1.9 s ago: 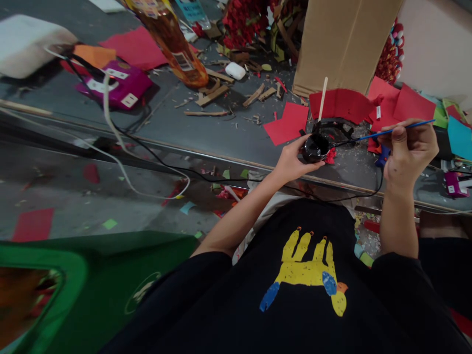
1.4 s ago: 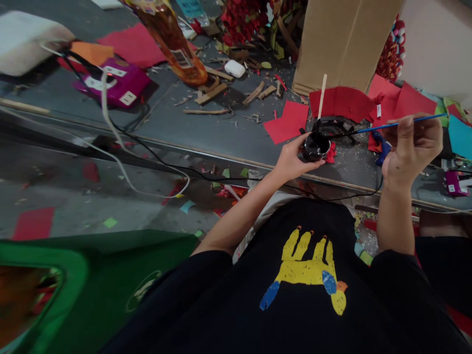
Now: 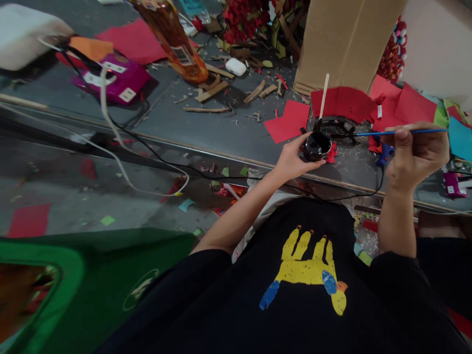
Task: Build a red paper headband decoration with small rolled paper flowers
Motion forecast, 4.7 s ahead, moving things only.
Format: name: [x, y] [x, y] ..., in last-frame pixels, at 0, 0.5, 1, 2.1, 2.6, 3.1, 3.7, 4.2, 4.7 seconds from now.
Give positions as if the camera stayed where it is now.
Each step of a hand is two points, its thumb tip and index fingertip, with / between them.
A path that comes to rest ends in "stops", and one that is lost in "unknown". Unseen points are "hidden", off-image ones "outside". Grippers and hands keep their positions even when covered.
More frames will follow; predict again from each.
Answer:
blue paintbrush: [397, 133] [397, 136] [392, 136] [393, 139] [389, 141] [388, 146] [389, 149] [383, 150] [380, 151]
right hand: [400, 127]/[403, 128] [394, 132]/[397, 134] [390, 132]/[396, 132] [392, 133]/[394, 136] [388, 137]/[392, 138] [386, 142]/[391, 143] [385, 145]/[390, 146] [378, 148]/[384, 148] unknown

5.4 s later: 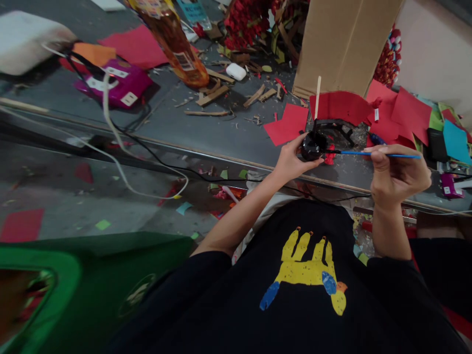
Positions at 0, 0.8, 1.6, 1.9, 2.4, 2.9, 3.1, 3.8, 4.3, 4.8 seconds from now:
small black paint jar: [312, 147] [312, 147] [315, 150] [315, 150] [314, 159] [321, 177] [324, 178] [344, 153] [345, 155] [343, 157]
blue paintbrush: [372, 154] hidden [360, 142] [349, 135] [332, 137] [307, 161] [312, 161] [379, 143] [350, 146] [343, 149]
pale wooden stick: [317, 99] [317, 100] [323, 104] [322, 106] [324, 110] [337, 119] [341, 119] [369, 118] [367, 130] [364, 130]
left hand: [323, 162]/[314, 136] [322, 162]/[313, 136] [323, 164]/[315, 137] [324, 166]/[316, 140] [320, 180]/[318, 154] [321, 206]/[334, 166] [325, 208]/[336, 166] [339, 167]/[339, 140] [338, 155]/[338, 153] [338, 155]/[337, 155]

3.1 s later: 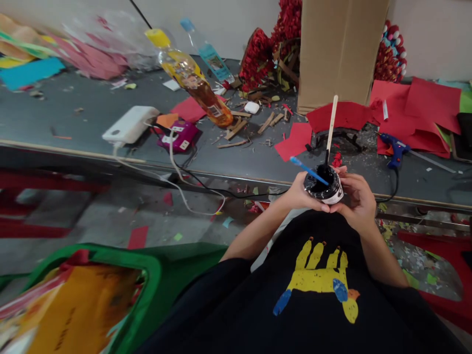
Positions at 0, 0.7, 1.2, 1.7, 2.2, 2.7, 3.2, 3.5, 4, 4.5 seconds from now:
small black paint jar: [324, 186] [348, 158] [351, 159] [350, 162] [350, 161] [349, 159] [349, 159] [351, 161] stops
blue paintbrush: [310, 171] [383, 142] [355, 149] [349, 153] [348, 150] [353, 145] [367, 142] [377, 141] [385, 142] [386, 142]
pale wooden stick: [331, 127] [366, 118] [370, 130] [368, 130] [366, 130] [364, 127] [365, 127] [364, 128] [365, 128] [368, 129]
left hand: [326, 216]/[338, 172] [343, 173]/[340, 145] [341, 161]/[342, 159] [342, 161]/[341, 161] [341, 160]/[341, 161] [339, 157]/[339, 159] [340, 153]/[340, 155] [341, 150]/[341, 152] [343, 141]/[341, 144] [338, 144]/[336, 144]
right hand: [331, 209]/[339, 180] [340, 169]/[349, 149] [339, 169]/[355, 155] [339, 169]/[354, 156] [339, 170]/[352, 156] [340, 170]/[352, 155] [344, 170]/[353, 153] [347, 171]/[353, 154] stops

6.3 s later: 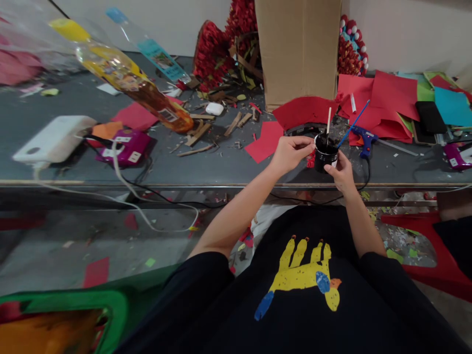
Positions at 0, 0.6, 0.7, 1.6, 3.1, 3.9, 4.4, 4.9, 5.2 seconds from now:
small black paint jar: [325, 155] [331, 163] [337, 165] [383, 150] [380, 153] stops
blue paintbrush: [353, 125] [358, 125] [365, 123] [403, 132] [401, 150] stops
pale wooden stick: [328, 123] [323, 123] [326, 126] [407, 128] [407, 134] stops
paint-covered round jar seal: [319, 143] [323, 143] [319, 134] [313, 135] [330, 158] [331, 161] [332, 163] stops
left hand: [318, 146]/[317, 147] [320, 143]/[317, 146] [316, 137]/[313, 140] [310, 134]/[309, 138] [327, 164]/[325, 165] [327, 168]/[326, 168] [325, 169]/[326, 169] stops
right hand: [323, 166]/[326, 150] [338, 172]/[331, 158] [344, 173]/[335, 160] [373, 154]/[390, 146] [335, 168]/[331, 169] [335, 171]/[337, 172] [337, 172]/[338, 173] stops

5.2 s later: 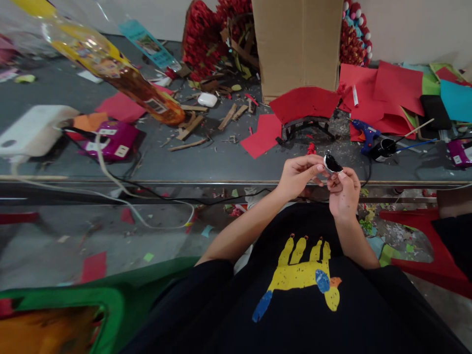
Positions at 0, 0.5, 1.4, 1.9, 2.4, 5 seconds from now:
paint-covered round jar seal: [333, 162] [334, 165] [350, 145] [351, 145] [352, 145] [342, 159]
left hand: [324, 168]/[326, 168] [320, 168]/[324, 168] [275, 126]/[253, 115] [263, 120]/[262, 124] unknown
right hand: [338, 173]/[339, 174] [340, 174]/[340, 176] [353, 148]/[353, 149] [354, 150]/[356, 148] [354, 150]/[356, 149] [347, 162]/[350, 164]

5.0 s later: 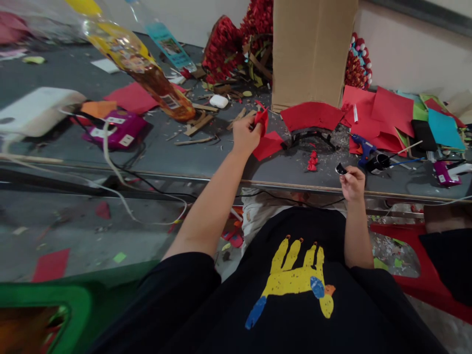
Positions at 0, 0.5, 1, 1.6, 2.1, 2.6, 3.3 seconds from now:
paint-covered round jar seal: [341, 169] [328, 177] [341, 173] [385, 162] stops
right hand: [346, 172]/[348, 174] [331, 184]/[334, 185] [348, 179]/[346, 182] [392, 163]/[388, 164] [384, 166]/[385, 169] [383, 165]/[384, 166] [386, 168]/[386, 169]

